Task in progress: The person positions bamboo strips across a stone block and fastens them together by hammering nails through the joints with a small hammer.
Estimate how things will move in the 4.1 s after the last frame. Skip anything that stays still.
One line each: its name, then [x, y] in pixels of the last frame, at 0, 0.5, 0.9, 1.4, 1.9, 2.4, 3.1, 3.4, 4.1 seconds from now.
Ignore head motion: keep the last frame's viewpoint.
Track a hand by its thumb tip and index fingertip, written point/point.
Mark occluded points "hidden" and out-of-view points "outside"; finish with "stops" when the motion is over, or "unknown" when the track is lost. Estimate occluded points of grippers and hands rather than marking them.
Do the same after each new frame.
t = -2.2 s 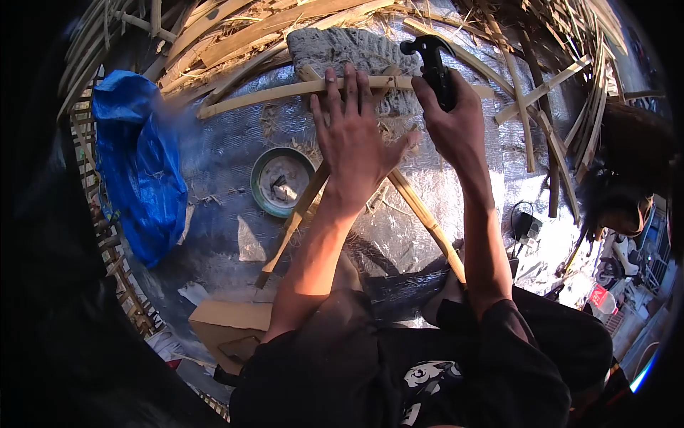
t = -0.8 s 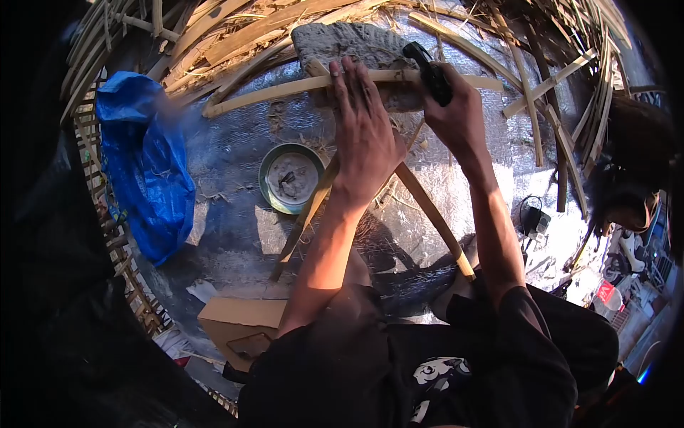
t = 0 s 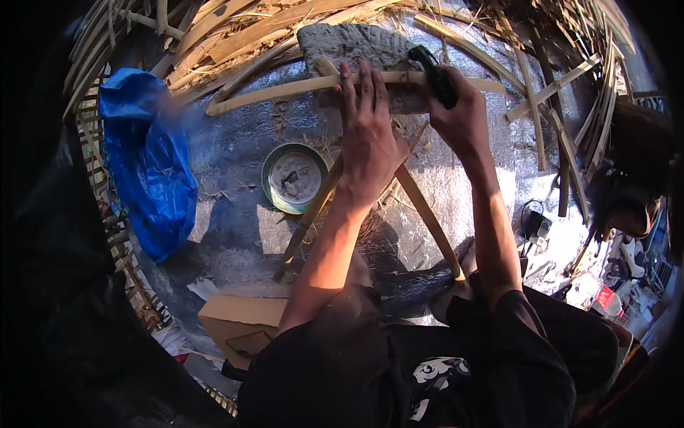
small black claw hammer: [437, 77] [439, 77] [439, 78] [440, 78] [441, 78] [460, 95] [494, 90] [503, 137] [476, 103]
right hand: [425, 86]/[432, 73] [426, 88]/[434, 79] [427, 88]/[435, 81] [429, 91]/[437, 80] [428, 93]/[438, 83] [438, 112]/[450, 98] [460, 96]/[451, 108] [485, 124]/[464, 116] [445, 104]/[445, 110]

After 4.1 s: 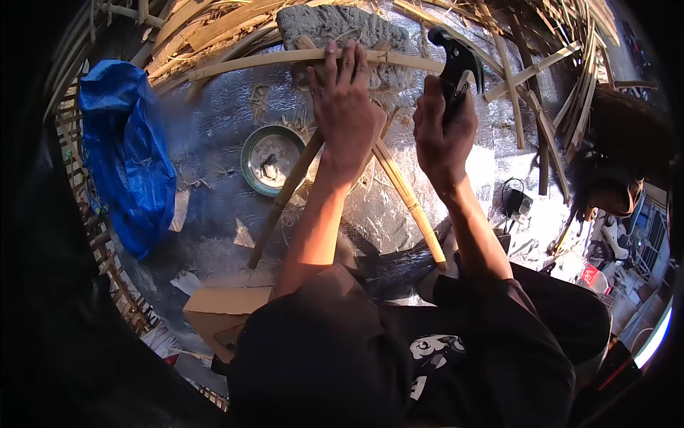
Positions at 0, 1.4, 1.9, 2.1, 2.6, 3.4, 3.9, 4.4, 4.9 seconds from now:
small black claw hammer: [454, 77] [418, 83] [441, 84] [435, 83] [446, 87] [408, 79] [419, 75] [443, 81] [434, 76]
right hand: [424, 78]/[424, 86] [410, 79]/[409, 102] [427, 80]/[412, 96] [427, 77]/[414, 102] [429, 79]/[413, 99] [407, 69]/[406, 93] [405, 73]/[401, 97] [426, 69]/[404, 93] [422, 73]/[398, 90]

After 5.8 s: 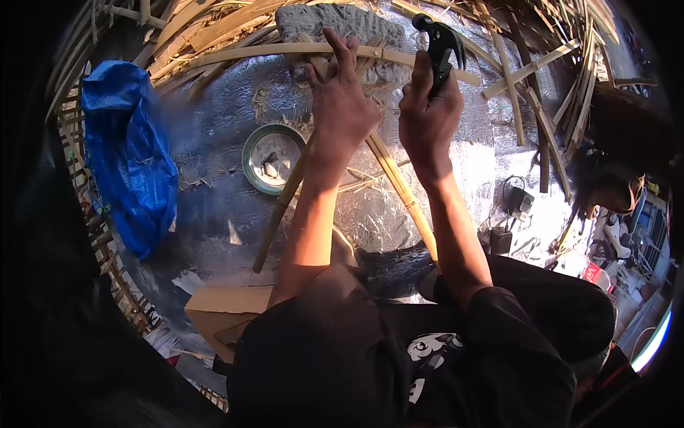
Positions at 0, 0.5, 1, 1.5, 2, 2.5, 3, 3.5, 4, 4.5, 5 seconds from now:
small black claw hammer: [438, 64] [398, 69] [462, 78] [425, 84] [417, 58] [441, 76] [441, 88] [461, 76] [498, 96] [540, 200] [528, 143]
long curved bamboo strip: [331, 48] [329, 47] [330, 32] [332, 58] [335, 66] [316, 45] [306, 44] [331, 73] [311, 120] [348, 181] [331, 209]
X-shaped bamboo cross frame: [338, 98] [336, 95] [349, 92] [338, 108] [336, 109] [339, 122] [336, 129] [337, 137] [337, 159] [330, 209] [327, 211]
left hand: [368, 96]/[327, 30] [372, 96]/[322, 35] [367, 94]/[349, 110] [345, 104]/[339, 129] [346, 110]/[340, 135] [350, 123]/[343, 134] [349, 130]/[339, 140] [353, 138]/[338, 147] [348, 157]/[346, 152] [363, 192]/[334, 144] [377, 216]/[348, 162]
right hand: [414, 59]/[410, 72] [386, 72]/[397, 86] [448, 63]/[449, 94] [402, 79]/[403, 91] [379, 49]/[404, 35] [400, 66]/[414, 61] [397, 73]/[407, 73] [404, 76]/[426, 74] [416, 102]/[450, 72] [425, 184]/[506, 151] [429, 174]/[471, 119]

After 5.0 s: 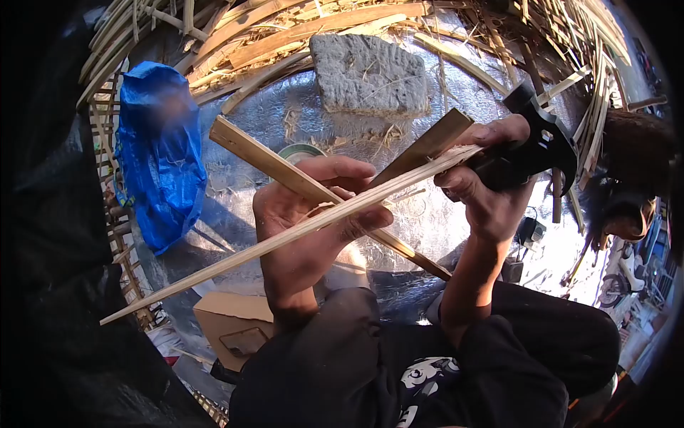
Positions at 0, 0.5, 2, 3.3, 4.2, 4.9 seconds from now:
small black claw hammer: [518, 155] [516, 152] [462, 157] [406, 96] [384, 65] [434, 109]
long curved bamboo strip: [347, 208] [335, 153] [304, 162] [278, 152] [293, 127] [314, 115]
X-shaped bamboo cross frame: [344, 209] [340, 192] [320, 189] [328, 180] [331, 163] [325, 160]
left hand: [386, 216]/[365, 170] [374, 177]/[365, 159] [345, 149]/[337, 136] [327, 128]/[322, 118] [324, 110]/[332, 108] [331, 106]/[340, 101]
right hand: [432, 183]/[469, 137] [427, 158]/[466, 120] [405, 172]/[477, 168] [407, 136]/[422, 74] [393, 97]/[365, 55] [394, 113]/[418, 97]

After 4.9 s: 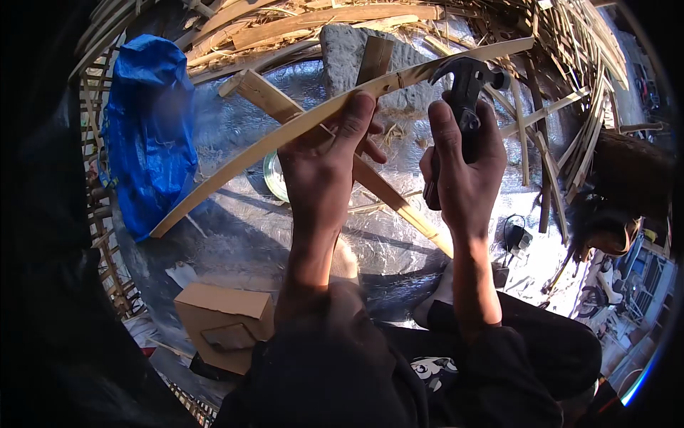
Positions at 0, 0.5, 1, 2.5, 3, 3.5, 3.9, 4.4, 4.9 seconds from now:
small black claw hammer: [460, 116] [500, 131] [571, 103] [500, 167] [471, 152] [431, 87] [446, 113] [497, 63] [455, 87]
long curved bamboo strip: [337, 105] [378, 150] [432, 119] [429, 74] [353, 84] [320, 93] [317, 105] [320, 108] [329, 106]
X-shaped bamboo cross frame: [337, 153] [362, 172] [340, 175] [334, 129] stops
left hand: [359, 97]/[364, 94] [410, 152]/[406, 140] [358, 132]/[356, 126] [355, 144]/[291, 114] [305, 86]/[316, 79] [321, 71]/[331, 75] [335, 78]/[351, 92] [346, 81]/[356, 99] [346, 84]/[358, 104]
right hand: [423, 114]/[442, 101] [501, 82]/[508, 87] [599, 53]/[581, 45] [527, 143]/[528, 130] [460, 125]/[455, 134] [423, 99]/[430, 71] [417, 111]/[433, 101] [455, 72]/[488, 50] [441, 95]/[456, 77]

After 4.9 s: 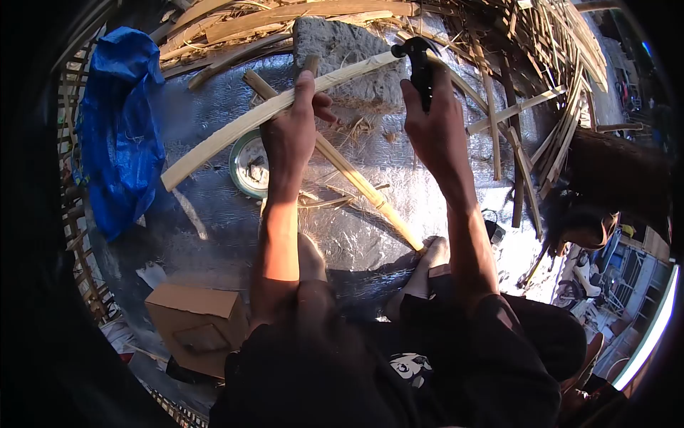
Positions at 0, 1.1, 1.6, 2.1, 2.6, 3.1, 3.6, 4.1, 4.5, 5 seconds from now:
small black claw hammer: [423, 77] [433, 88] [480, 94] [486, 117] [478, 122] [474, 113] [391, 103] [408, 99] [413, 88] [395, 95]
long curved bamboo strip: [294, 96] [293, 107] [196, 81] [311, 56] [362, 55] [351, 55] [378, 75] stops
left hand: [312, 74]/[324, 95] [308, 85]/[312, 126] [137, 71]/[187, 57] [413, 7]/[399, 3] [320, 46]/[311, 23] [301, 52]/[301, 48] [321, 49]/[306, 38] [350, 27]/[330, 9] [357, 31]/[342, 24] [354, 32]/[341, 25]
right hand: [409, 85]/[425, 67] [403, 83]/[411, 85] [471, 76]/[464, 87] [494, 92]/[485, 96] [480, 107]/[475, 109] [478, 96]/[466, 103] [383, 94]/[381, 107] [403, 85]/[396, 104] [404, 80]/[402, 99] [394, 81]/[397, 96]

